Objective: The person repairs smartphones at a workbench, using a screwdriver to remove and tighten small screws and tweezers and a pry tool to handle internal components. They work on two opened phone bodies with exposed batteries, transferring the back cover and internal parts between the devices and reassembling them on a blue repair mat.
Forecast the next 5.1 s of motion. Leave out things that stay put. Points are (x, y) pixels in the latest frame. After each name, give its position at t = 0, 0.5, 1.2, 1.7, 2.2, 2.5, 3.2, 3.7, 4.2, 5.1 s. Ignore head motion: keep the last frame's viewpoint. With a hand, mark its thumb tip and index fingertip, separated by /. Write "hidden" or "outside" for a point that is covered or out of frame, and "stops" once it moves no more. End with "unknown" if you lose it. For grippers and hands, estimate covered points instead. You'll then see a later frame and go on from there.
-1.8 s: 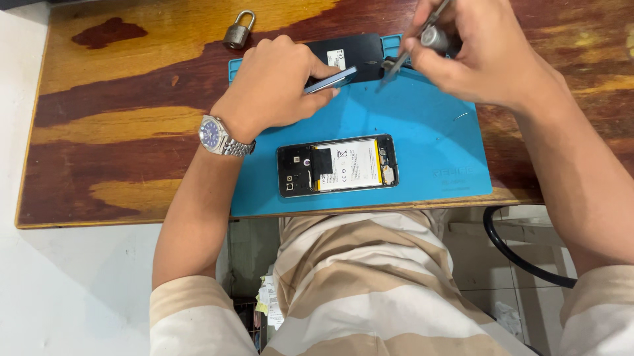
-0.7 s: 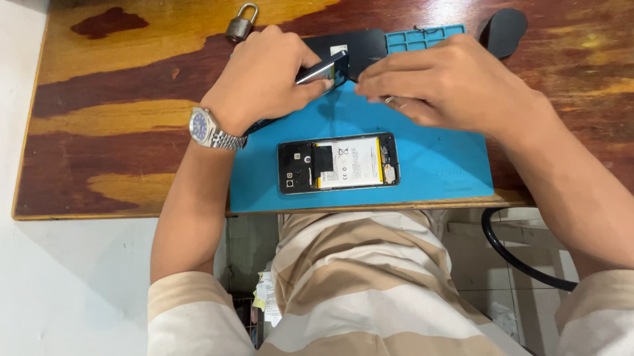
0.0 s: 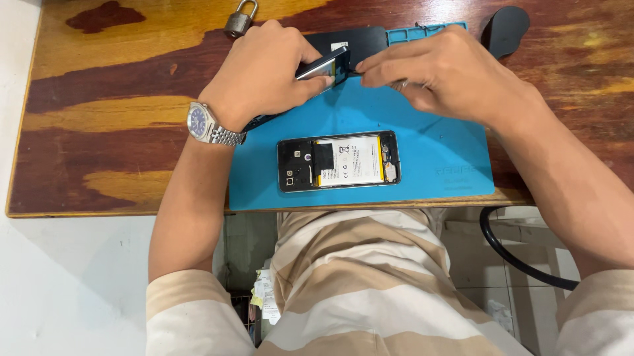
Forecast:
opened smartphone with exposed battery: (315, 70) (312, 73) (310, 72) (303, 87) (302, 89) (311, 74) (314, 73) (313, 74) (315, 70) (307, 85)
thin metal pry tool: (396, 84) (387, 57) (387, 67) (387, 77) (391, 90) (389, 56) (383, 38) (383, 38) (383, 48) (389, 36)
gray precision screwdriver: (402, 66) (397, 63) hidden hidden hidden (405, 63) (413, 41) (405, 51) (402, 66) (408, 54)
left hand: (324, 80)/(313, 72) (321, 84)/(310, 77) (318, 82)/(303, 78) (318, 79)/(309, 74) (317, 78)/(305, 74) (318, 81)/(304, 76) (320, 82)/(308, 75) (319, 83)/(305, 74) (319, 82)/(311, 66) (324, 63)/(329, 25)
right hand: (400, 86)/(374, 81) (374, 67)/(366, 62) (373, 77)/(362, 71) (387, 78)/(364, 77) (399, 89)/(369, 83) (373, 62)/(367, 63) (379, 39)/(373, 44) (375, 38)/(377, 41) (372, 53)/(372, 53) (375, 43)/(380, 41)

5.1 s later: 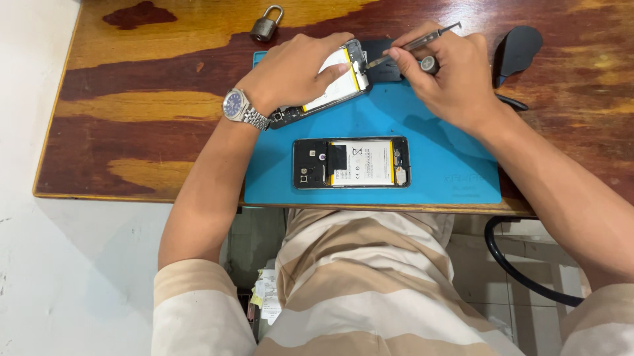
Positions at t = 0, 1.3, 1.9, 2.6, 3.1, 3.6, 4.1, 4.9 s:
thin metal pry tool: (411, 45) (413, 42) (409, 48) (410, 49) (408, 49) (400, 57) (398, 61) (421, 61)
gray precision screwdriver: (428, 64) (428, 62) (424, 67) (424, 69) (422, 69) (415, 73) (412, 75) (428, 72)
left hand: (345, 69)/(352, 33) (345, 69)/(350, 31) (347, 69)/(350, 31) (348, 69)/(351, 31) (346, 69)/(349, 31) (347, 69)/(351, 28) (345, 71)/(349, 31) (348, 82)/(347, 46)
right hand: (397, 52)/(401, 51) (399, 47)/(404, 49) (394, 54)/(397, 54) (395, 55)/(400, 54) (393, 55)/(397, 53) (385, 62)/(384, 61) (386, 66)/(383, 67) (405, 74)/(392, 66)

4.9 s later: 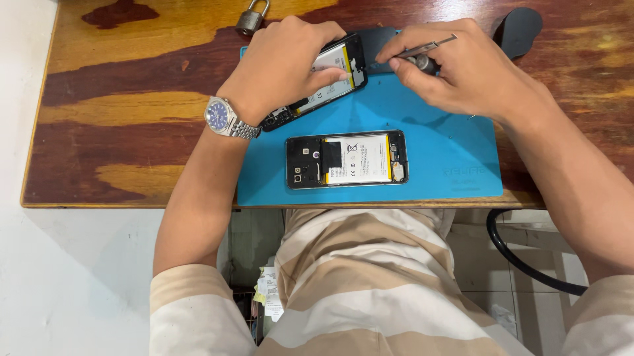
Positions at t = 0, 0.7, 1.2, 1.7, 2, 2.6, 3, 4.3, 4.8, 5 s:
opened smartphone with exposed battery: (322, 87) (323, 86) (328, 80) (323, 81) (323, 84) (328, 90) (327, 91) (303, 83) stops
thin metal pry tool: (416, 50) (414, 47) (408, 32) (432, 5) (376, 60) (357, 73) (365, 65) (372, 109) stops
gray precision screwdriver: (424, 62) (430, 57) (441, 39) (446, 25) (397, 73) (387, 75) (382, 77) (391, 50) (384, 59) (384, 59)
left hand: (341, 76)/(338, 38) (342, 74)/(338, 36) (345, 80)/(341, 43) (340, 75)/(338, 37) (341, 73)/(339, 31) (344, 75)/(346, 32) (347, 81)/(349, 36) (323, 67)/(318, 35) stops
right hand: (400, 65)/(386, 58) (399, 62)/(389, 53) (401, 37)/(397, 42) (415, 18)/(412, 26) (377, 70)/(376, 57) (368, 76)/(372, 65) (369, 84)/(375, 71) (388, 59)/(407, 33) (383, 63)/(397, 48) (383, 61)/(398, 46)

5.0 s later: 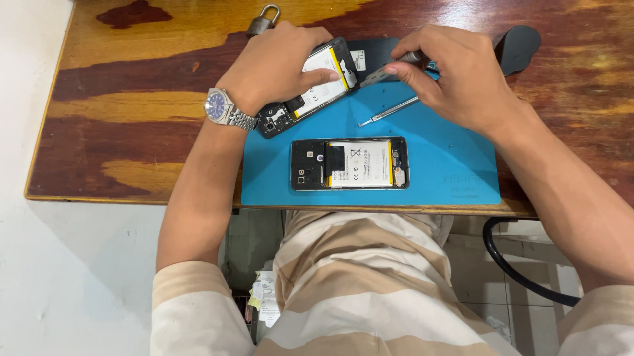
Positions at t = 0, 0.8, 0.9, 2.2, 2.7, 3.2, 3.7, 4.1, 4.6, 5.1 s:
gray precision screwdriver: (390, 70) (390, 86) (391, 91) (390, 94) (384, 92) (375, 95) (383, 95) stops
right hand: (389, 72)/(404, 58) (376, 96)/(392, 83) (375, 98)/(393, 84) (369, 97)/(390, 90) (389, 102)/(393, 75) (375, 104)/(384, 94) (380, 112)/(384, 69) (375, 111)/(385, 64) (380, 110)/(385, 65) (376, 102)/(386, 82)

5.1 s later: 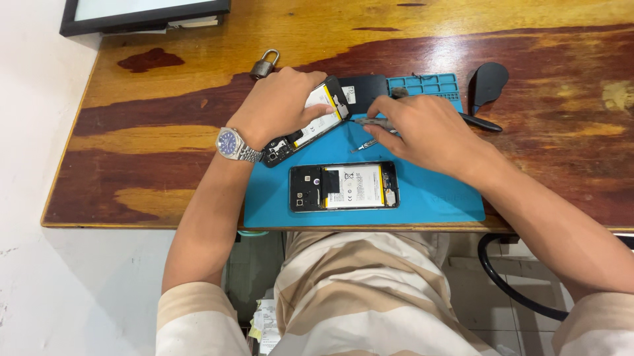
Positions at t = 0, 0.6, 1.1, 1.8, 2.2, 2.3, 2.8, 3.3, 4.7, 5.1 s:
opened smartphone with exposed battery: (312, 122) (311, 123) (315, 125) (321, 122) (322, 124) (321, 124) (320, 128) (344, 112) (330, 130) (330, 130)
gray precision screwdriver: (377, 123) (377, 118) (382, 109) (358, 129) (360, 126) (368, 120) (406, 94) (406, 84) (422, 68) (420, 72)
left hand: (329, 111)/(324, 77) (329, 111)/(324, 78) (339, 112)/(331, 82) (350, 101)/(336, 89) (351, 102)/(335, 93) (350, 102)/(335, 91) (345, 105)/(337, 83) (378, 120)/(377, 103) (354, 60)/(357, 79) (360, 69)/(361, 85)
right hand: (368, 131)/(376, 113) (371, 123)/(380, 112) (393, 124)/(396, 106) (363, 136)/(366, 117) (360, 136)/(370, 118) (366, 131)/(372, 115) (394, 117)/(395, 110) (386, 108)/(383, 108) (402, 67)/(403, 61) (398, 73)/(397, 65)

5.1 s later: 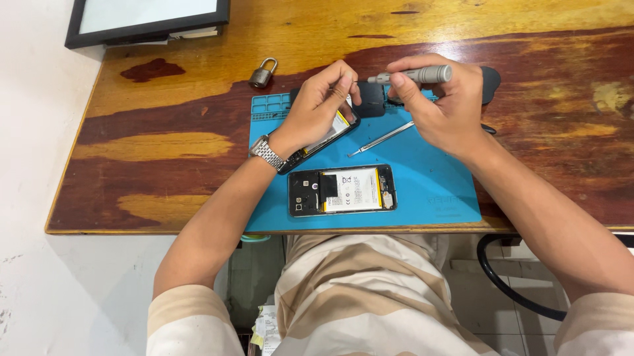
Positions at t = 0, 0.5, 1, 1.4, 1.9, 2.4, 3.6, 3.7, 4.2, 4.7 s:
gray precision screwdriver: (414, 76) (411, 79) (413, 81) (414, 80) (417, 76) (401, 105) (376, 143) (379, 145) (380, 160) (380, 161)
left hand: (356, 74)/(358, 90) (356, 76)/(359, 91) (357, 77)/(360, 93) (358, 78)/(362, 93) (375, 123)/(374, 123) (380, 161)/(382, 154) (378, 174)/(376, 162) (379, 177)/(380, 157) (376, 184)/(381, 155) (359, 184)/(389, 147)
right hand: (393, 78)/(392, 69) (392, 80)/(391, 70) (392, 82)/(392, 73) (394, 81)/(392, 71) (396, 78)/(398, 79) (373, 118)/(406, 70) (362, 159)/(371, 133) (369, 149)/(372, 133) (371, 144)/(376, 138) (376, 143)/(380, 137)

